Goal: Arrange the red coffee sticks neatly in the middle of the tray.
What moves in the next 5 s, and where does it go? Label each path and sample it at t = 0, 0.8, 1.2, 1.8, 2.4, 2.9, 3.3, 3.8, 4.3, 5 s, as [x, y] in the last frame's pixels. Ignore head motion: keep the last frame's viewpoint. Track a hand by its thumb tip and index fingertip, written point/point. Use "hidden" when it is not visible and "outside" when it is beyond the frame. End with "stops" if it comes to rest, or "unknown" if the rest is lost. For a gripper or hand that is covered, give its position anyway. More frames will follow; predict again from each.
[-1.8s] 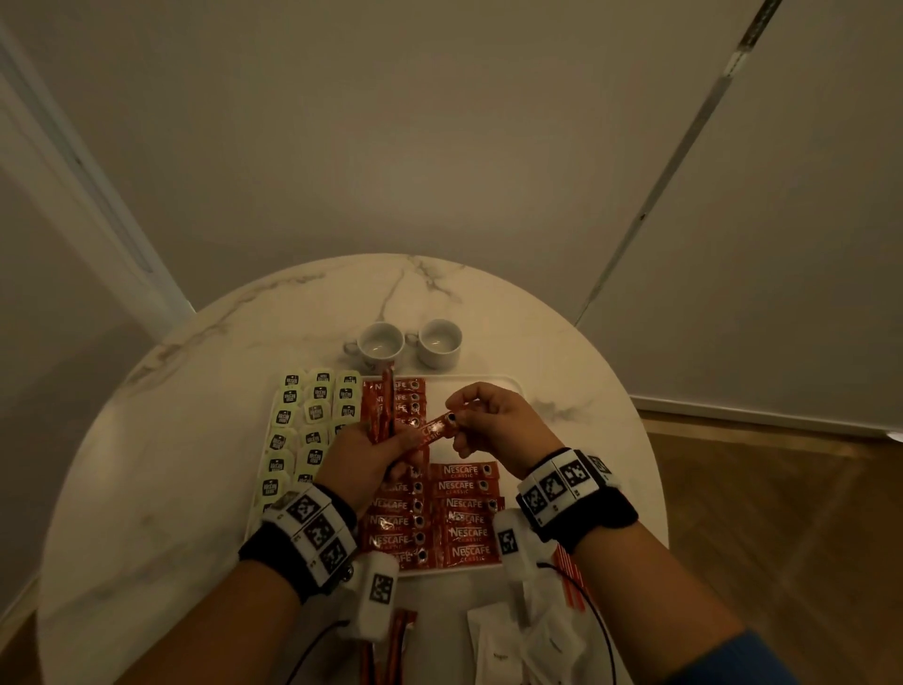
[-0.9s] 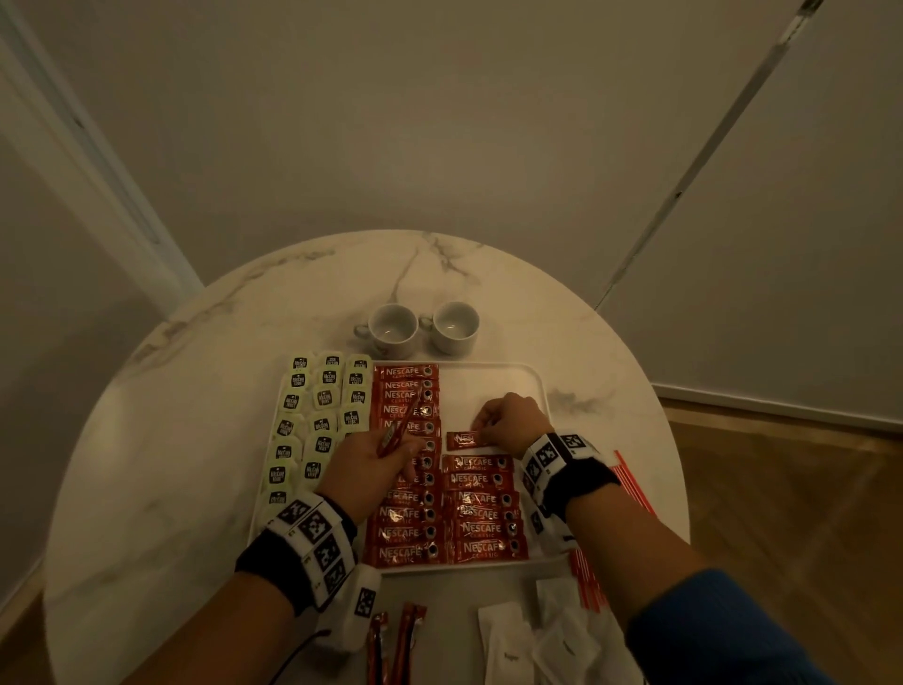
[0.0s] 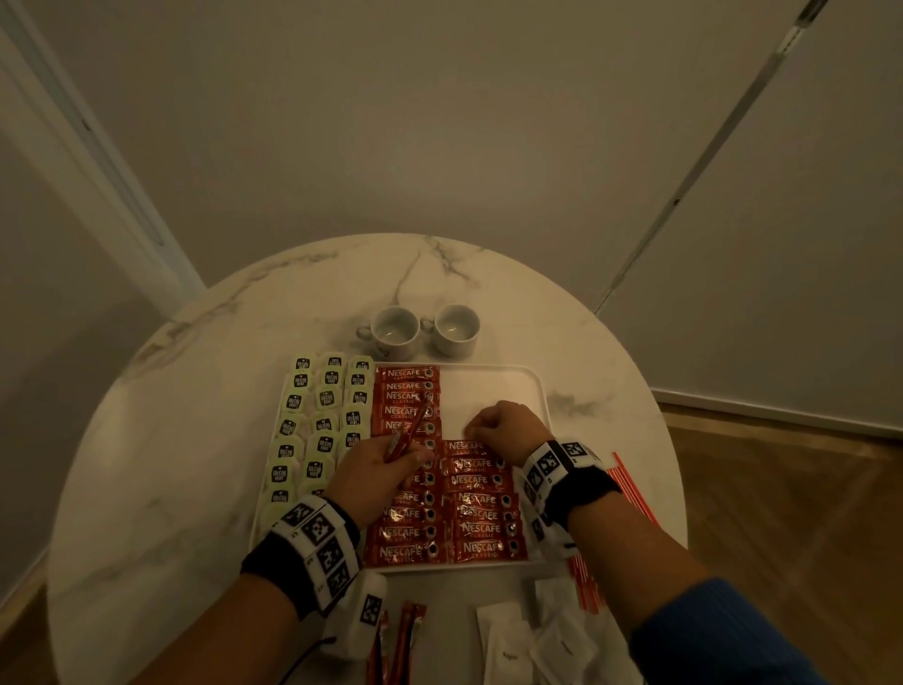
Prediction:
red Nescafe coffee stick: [397, 443] [418, 402] [422, 428] [439, 434] [454, 427] [476, 420] [469, 424] [471, 430] stops
red Nescafe coffee stick: hidden [378, 405] [370, 402] [415, 439] [417, 433] [372, 408] [377, 420] [386, 422] [403, 416] [445, 386]
left hand: [423, 448]/[428, 460] [416, 403]/[431, 413] [407, 397]/[425, 407] [449, 454]/[445, 468] [439, 451]/[426, 465] [395, 407]/[395, 420] [400, 420]/[402, 430] [405, 427]/[404, 437] [402, 436]/[407, 427] [428, 386]/[439, 401]
right hand: [466, 432]/[464, 438] [451, 416]/[450, 401] [442, 441]/[438, 420] [455, 404]/[455, 410] [470, 419]/[444, 419] [483, 413]/[474, 413] [478, 419]/[473, 419] [474, 425]/[465, 423] [479, 403]/[471, 404] [468, 369]/[460, 385]

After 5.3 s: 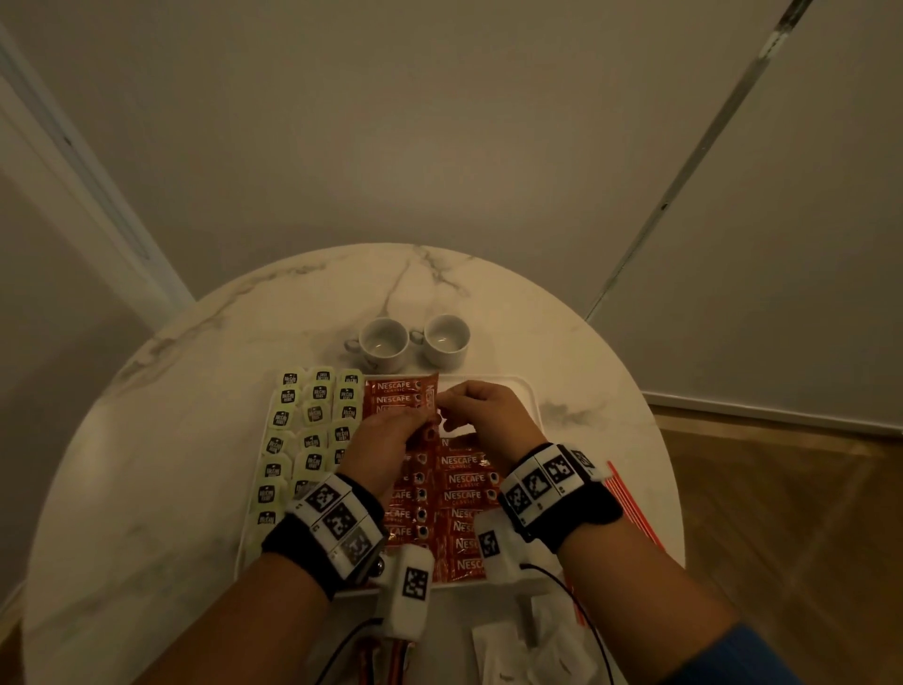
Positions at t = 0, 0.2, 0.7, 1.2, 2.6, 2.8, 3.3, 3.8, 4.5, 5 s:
red Nescafe coffee stick: [430, 405] [431, 417] [465, 418] [461, 429] stops
red Nescafe coffee stick: [399, 661] [399, 661] [399, 661] [399, 661] outside outside [425, 573] [384, 576] [386, 594] [408, 563]
red Nescafe coffee stick: [367, 662] [367, 662] hidden hidden outside outside [383, 617] [342, 529] [338, 534] [375, 584]
left hand: [424, 404]/[443, 414] [435, 423]/[446, 431] [429, 441]/[436, 451] [415, 457]/[425, 463] outside outside [377, 613]/[389, 601] [385, 521]/[392, 507] [379, 540]/[388, 533] [417, 595]/[415, 596]
right hand: [439, 396]/[439, 407] [428, 405]/[432, 423] [472, 414]/[457, 413] [466, 426]/[456, 425] outside [407, 669]/[411, 640] [437, 564]/[440, 588] [389, 553]/[379, 571] [380, 607]/[377, 605] [426, 535]/[419, 540]

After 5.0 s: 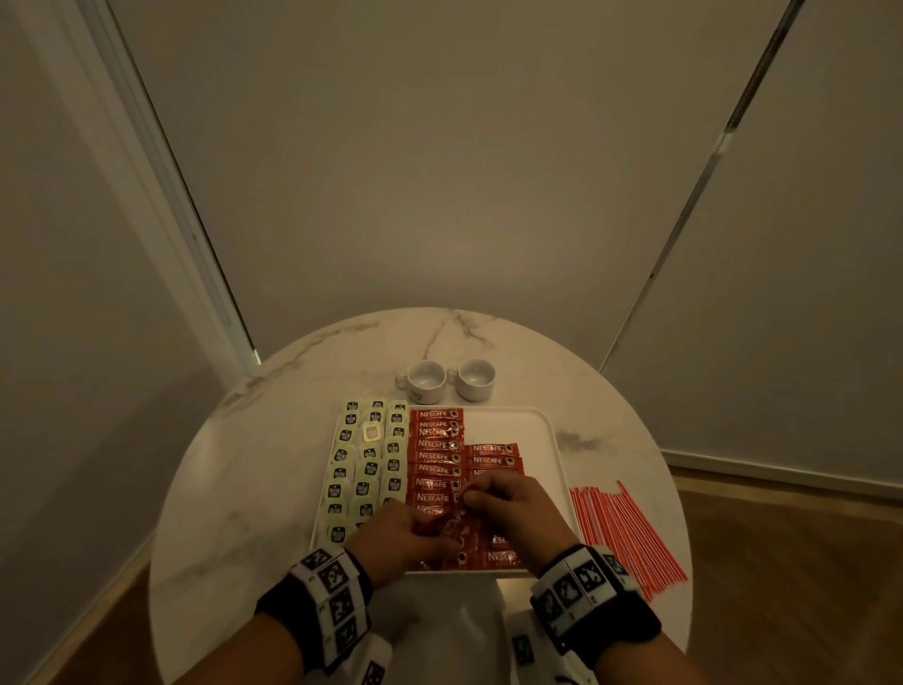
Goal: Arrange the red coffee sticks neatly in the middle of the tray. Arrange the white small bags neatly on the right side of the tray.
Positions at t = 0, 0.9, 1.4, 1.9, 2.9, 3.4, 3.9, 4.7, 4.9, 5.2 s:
red Nescafe coffee stick: [454, 511] [462, 522] [498, 541] [502, 541] [502, 541] [502, 541] [502, 541] [502, 541] [502, 541] hidden
red Nescafe coffee stick: [430, 525] [424, 523] [394, 482] [453, 513] [494, 483] [496, 497] stops
small white sugar bag: hidden hidden hidden hidden hidden hidden hidden [529, 608] [523, 602] [523, 551]
small white sugar bag: hidden hidden hidden hidden hidden hidden hidden [499, 606] [475, 598] [451, 544]
left hand: [460, 544]/[458, 544] [445, 536]/[425, 555] [396, 500]/[396, 513] [447, 523]/[450, 538] [446, 488]/[465, 482] [433, 507]/[446, 505] [505, 587]/[500, 552] [497, 640]/[499, 594] [475, 600]/[469, 586] [445, 564]/[466, 540]
right hand: [466, 498]/[461, 501] [461, 528]/[450, 523] [509, 541]/[501, 542] [477, 499]/[475, 495] [534, 488]/[519, 478] [523, 504]/[512, 501] [548, 531]/[546, 538] [533, 623]/[545, 585] [528, 610]/[530, 584] [524, 562]/[527, 538]

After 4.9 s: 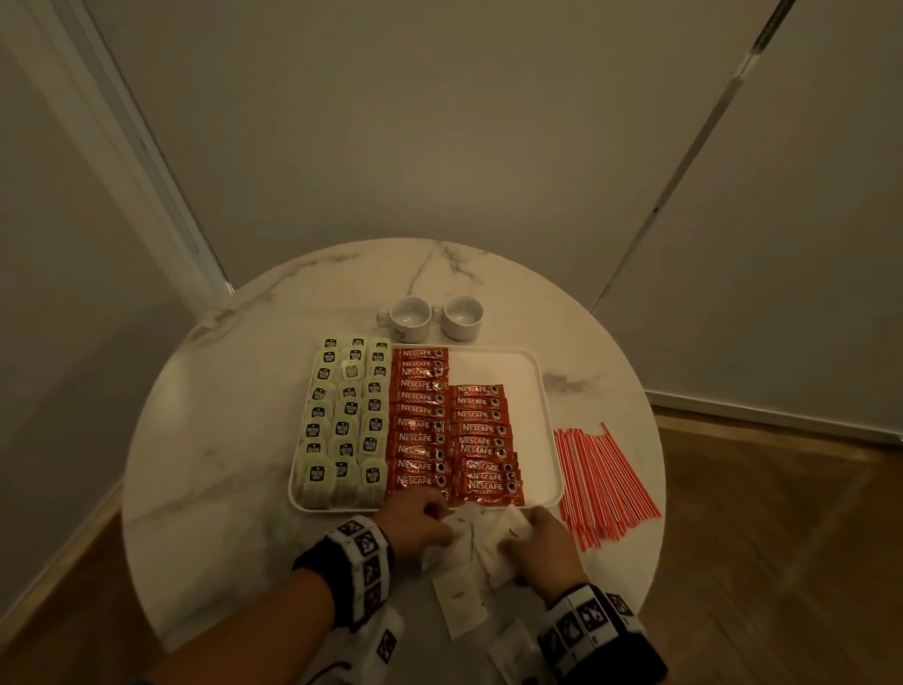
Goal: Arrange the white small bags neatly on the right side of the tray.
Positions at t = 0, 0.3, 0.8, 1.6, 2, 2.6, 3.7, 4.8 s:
small white sugar bag: [501, 537] [503, 490] [478, 446] [465, 421] [459, 382] [466, 354] [461, 332] [461, 332]
small white sugar bag: hidden hidden [448, 434] hidden hidden [403, 392] [427, 365] [458, 336]
small white sugar bag: [454, 534] [432, 484] [425, 465] [429, 423] hidden hidden [403, 388] [426, 367]
left hand: [454, 536]/[448, 523] [425, 503]/[446, 480] [448, 449]/[448, 433] [460, 420]/[461, 406] [443, 381]/[456, 372] [421, 402]/[428, 386] [432, 389]/[429, 380] [457, 372]/[454, 362]
right hand: [506, 544]/[508, 520] [504, 501]/[508, 478] [491, 458]/[480, 415] [476, 397]/[471, 418] [469, 392]/[466, 392] [469, 361]/[476, 361] [454, 352]/[454, 361] [465, 374]/[466, 374]

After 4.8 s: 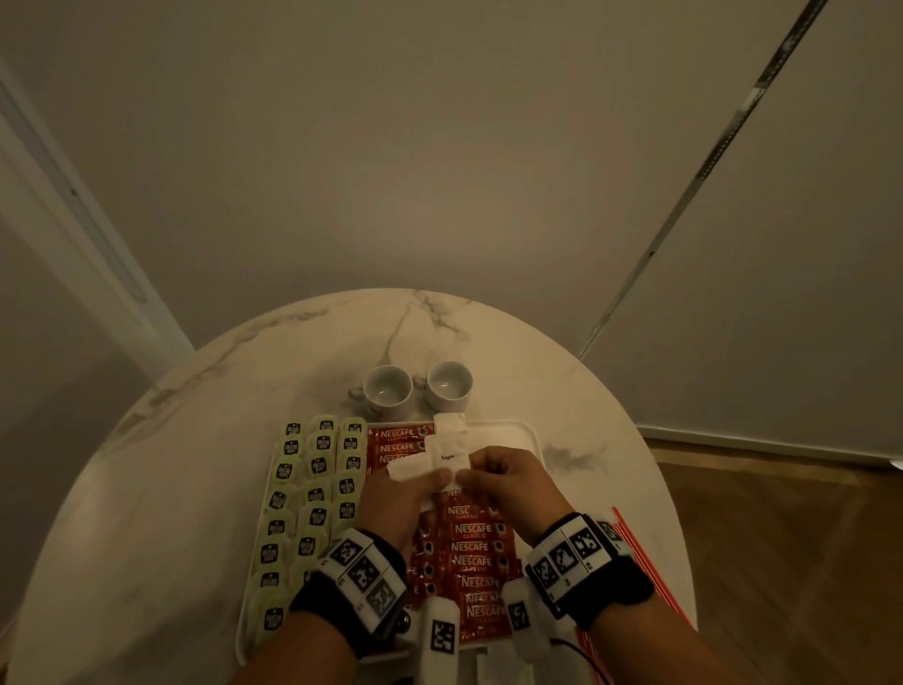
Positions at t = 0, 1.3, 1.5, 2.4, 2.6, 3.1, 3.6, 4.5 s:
small white sugar bag: [450, 455] [482, 435] [481, 433] [481, 433] [481, 433] hidden hidden hidden
small white sugar bag: [409, 469] [409, 510] [426, 487] [498, 439] [492, 440] [481, 440] stops
small white sugar bag: hidden [396, 503] [404, 487] [406, 503] [409, 502] [449, 470] [450, 457] [449, 444]
left hand: [448, 474]/[444, 460] [418, 503]/[423, 486] [434, 484]/[433, 470] [407, 482]/[421, 483] [409, 483]/[423, 487] [450, 449]/[445, 453] [450, 436]/[444, 444] outside
right hand: [458, 478]/[459, 478] [494, 432]/[504, 447] [483, 423]/[486, 441] [508, 441]/[514, 451] [498, 438]/[506, 449] [487, 441]/[494, 451] [488, 440]/[500, 447] outside/[517, 639]

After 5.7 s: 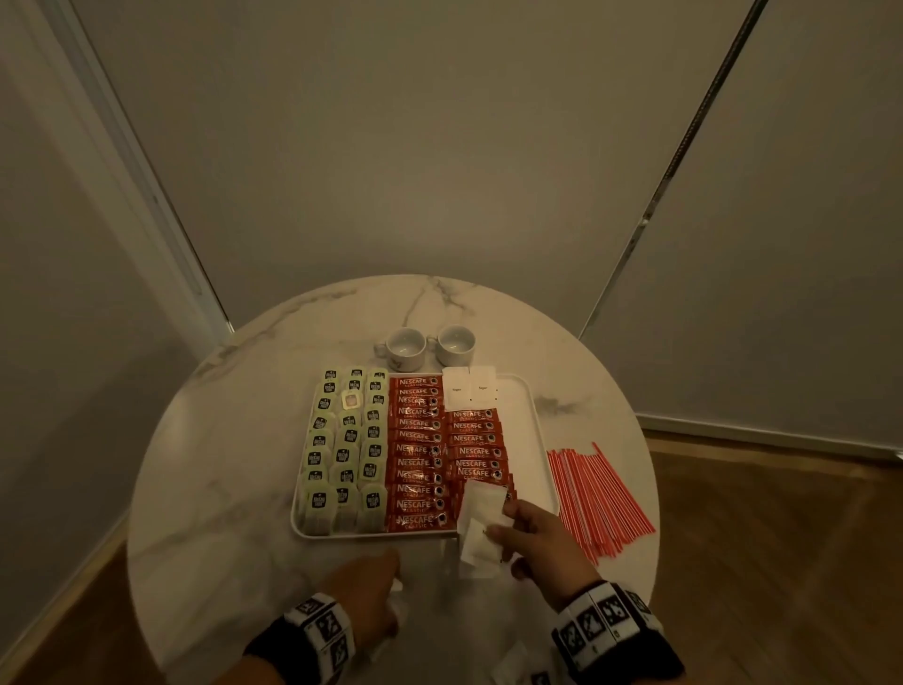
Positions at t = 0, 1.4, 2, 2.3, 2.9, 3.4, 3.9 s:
small white sugar bag: [483, 520] [476, 385] [459, 392] [459, 394] [456, 378] stops
small white sugar bag: [394, 600] [438, 463] [432, 462] [434, 465] [452, 402] [483, 383] [485, 388]
left hand: [404, 624]/[400, 584] [436, 444]/[437, 453] [435, 441]/[431, 458] [431, 446]/[432, 456] [441, 393]/[448, 394] [454, 411]/[460, 401] [456, 418]/[463, 410]
right hand: [490, 533]/[491, 529] [490, 386]/[485, 382] [476, 388]/[463, 386] [470, 390]/[465, 384] [458, 403]/[459, 391] [495, 396]/[501, 383] [498, 400]/[500, 394]

